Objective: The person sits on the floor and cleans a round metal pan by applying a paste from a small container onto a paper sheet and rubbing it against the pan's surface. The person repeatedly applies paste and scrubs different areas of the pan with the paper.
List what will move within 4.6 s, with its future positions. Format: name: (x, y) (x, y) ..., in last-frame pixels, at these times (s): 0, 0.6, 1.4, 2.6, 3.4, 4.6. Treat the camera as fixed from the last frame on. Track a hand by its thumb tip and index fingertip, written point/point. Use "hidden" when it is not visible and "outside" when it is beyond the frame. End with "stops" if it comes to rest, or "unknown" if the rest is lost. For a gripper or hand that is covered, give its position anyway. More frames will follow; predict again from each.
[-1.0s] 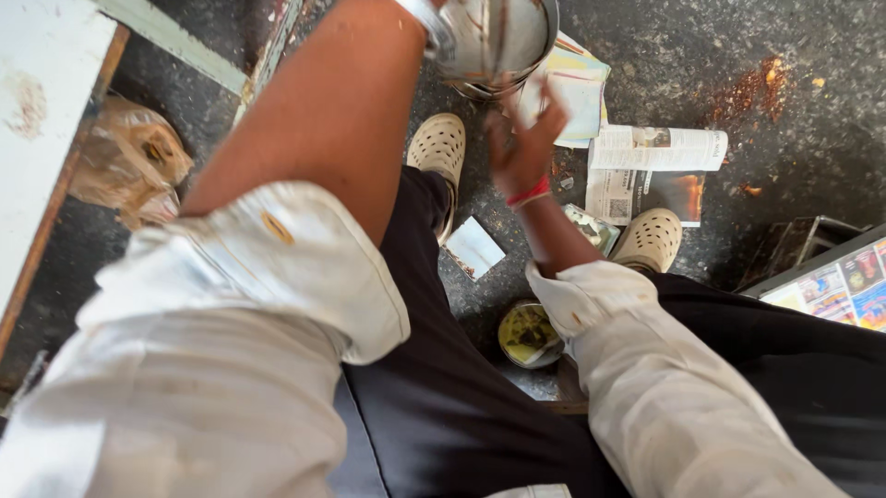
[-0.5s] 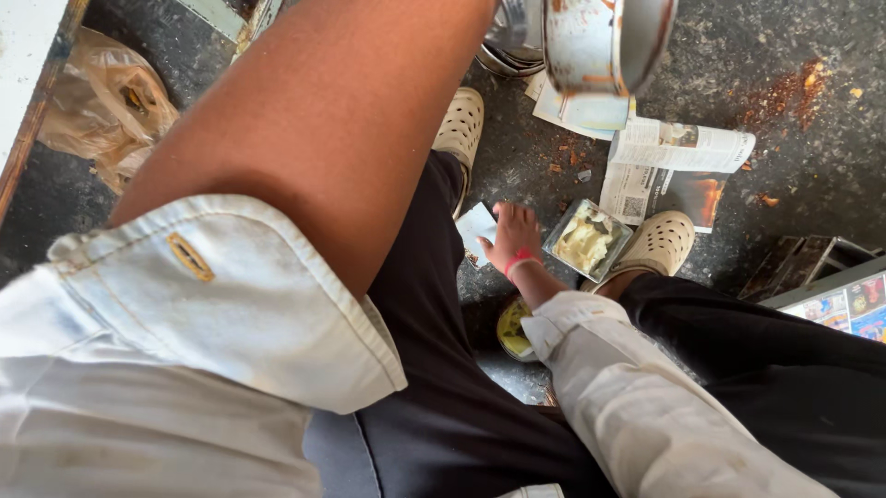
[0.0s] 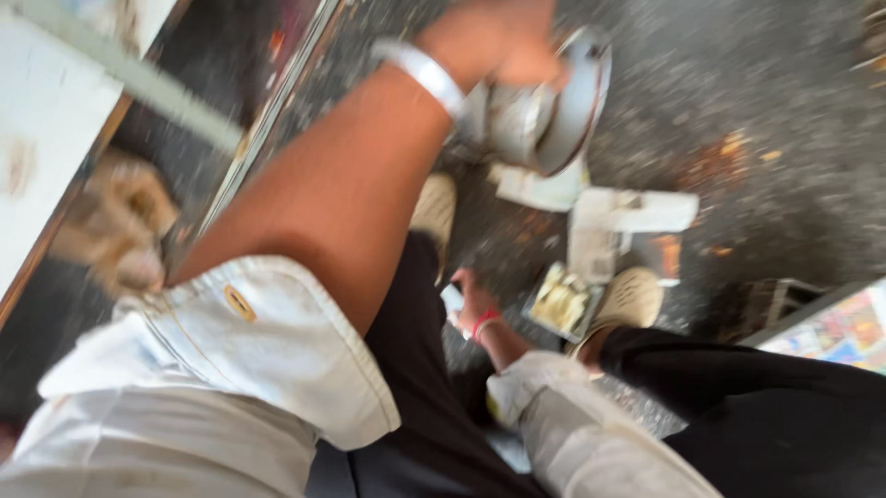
round metal pan: (554, 104) (650, 45) (769, 115) (737, 140) (786, 65) (752, 133)
pale rectangular scraper sheet: (454, 303) (875, 117) (814, 147) (768, 177) outside outside
left hand: (560, 76)/(544, 9) outside (731, 93)/outside (722, 121)/(788, 38) (802, 3)/outside (721, 122)/(725, 32)
right hand: (455, 307)/(461, 280) (828, 107)/(843, 71) (733, 98)/(732, 81) (701, 136)/(708, 125) (829, 24)/outside (852, 97)/outside

